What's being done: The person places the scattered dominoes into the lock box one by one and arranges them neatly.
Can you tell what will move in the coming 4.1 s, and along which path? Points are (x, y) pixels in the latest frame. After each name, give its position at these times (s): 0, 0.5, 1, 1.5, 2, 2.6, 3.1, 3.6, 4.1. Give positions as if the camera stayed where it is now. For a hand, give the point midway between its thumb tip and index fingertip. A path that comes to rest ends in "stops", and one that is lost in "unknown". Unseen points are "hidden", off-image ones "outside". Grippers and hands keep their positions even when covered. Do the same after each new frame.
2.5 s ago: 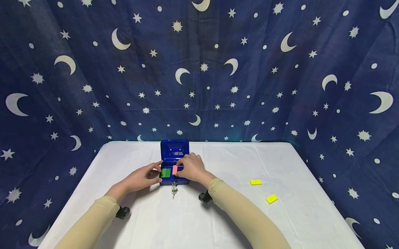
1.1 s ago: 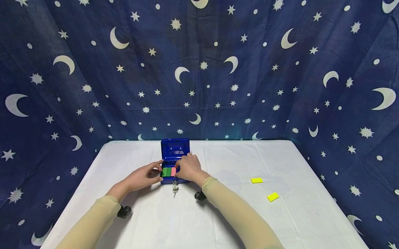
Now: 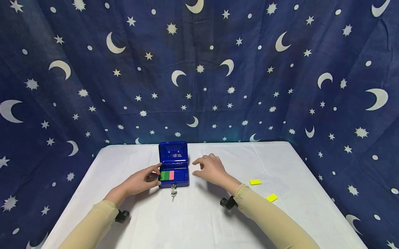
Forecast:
right hand: (194, 170) (220, 169) (251, 174) (259, 183) (262, 184) (254, 182) stops

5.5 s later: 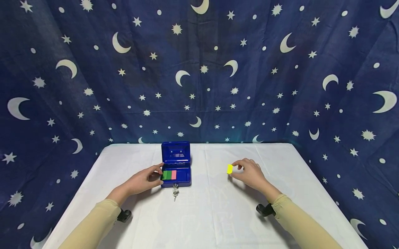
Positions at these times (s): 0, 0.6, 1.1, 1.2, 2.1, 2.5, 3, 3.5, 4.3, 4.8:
yellow domino: (230, 169) (212, 167) (200, 167) (198, 167) (183, 169) (180, 171) stops
right hand: (233, 171) (215, 169) (203, 169) (201, 169) (185, 171) (182, 173) stops

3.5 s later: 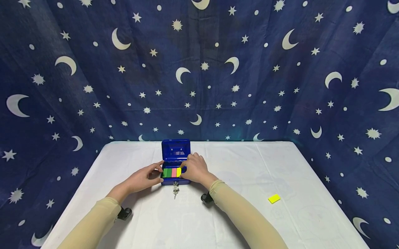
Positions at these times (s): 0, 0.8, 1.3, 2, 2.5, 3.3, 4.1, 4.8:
right hand: (181, 173) (181, 174) (181, 174) (181, 171) (203, 169) (253, 185) (271, 196) (278, 201)

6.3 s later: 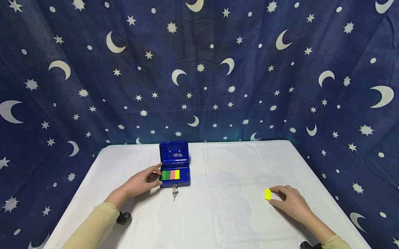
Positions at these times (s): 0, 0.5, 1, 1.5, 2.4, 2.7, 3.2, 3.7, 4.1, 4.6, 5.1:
yellow domino: (268, 194) (268, 194) (268, 194) (267, 194) (267, 194) (267, 194) (267, 195) (260, 191) (249, 185) (233, 181) (222, 179)
right hand: (272, 197) (271, 197) (271, 197) (271, 198) (272, 198) (272, 198) (271, 198) (263, 194) (252, 188) (236, 183) (225, 180)

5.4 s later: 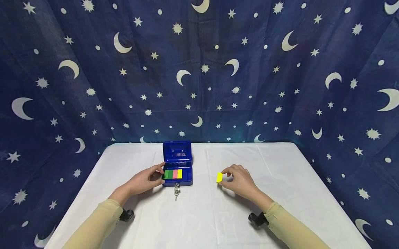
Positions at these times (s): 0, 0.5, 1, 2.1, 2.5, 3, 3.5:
yellow domino: (219, 178) (213, 173) (209, 171) (199, 168) (195, 167) (192, 167) (186, 168)
right hand: (222, 180) (216, 176) (212, 173) (202, 169) (199, 169) (194, 168) (189, 169)

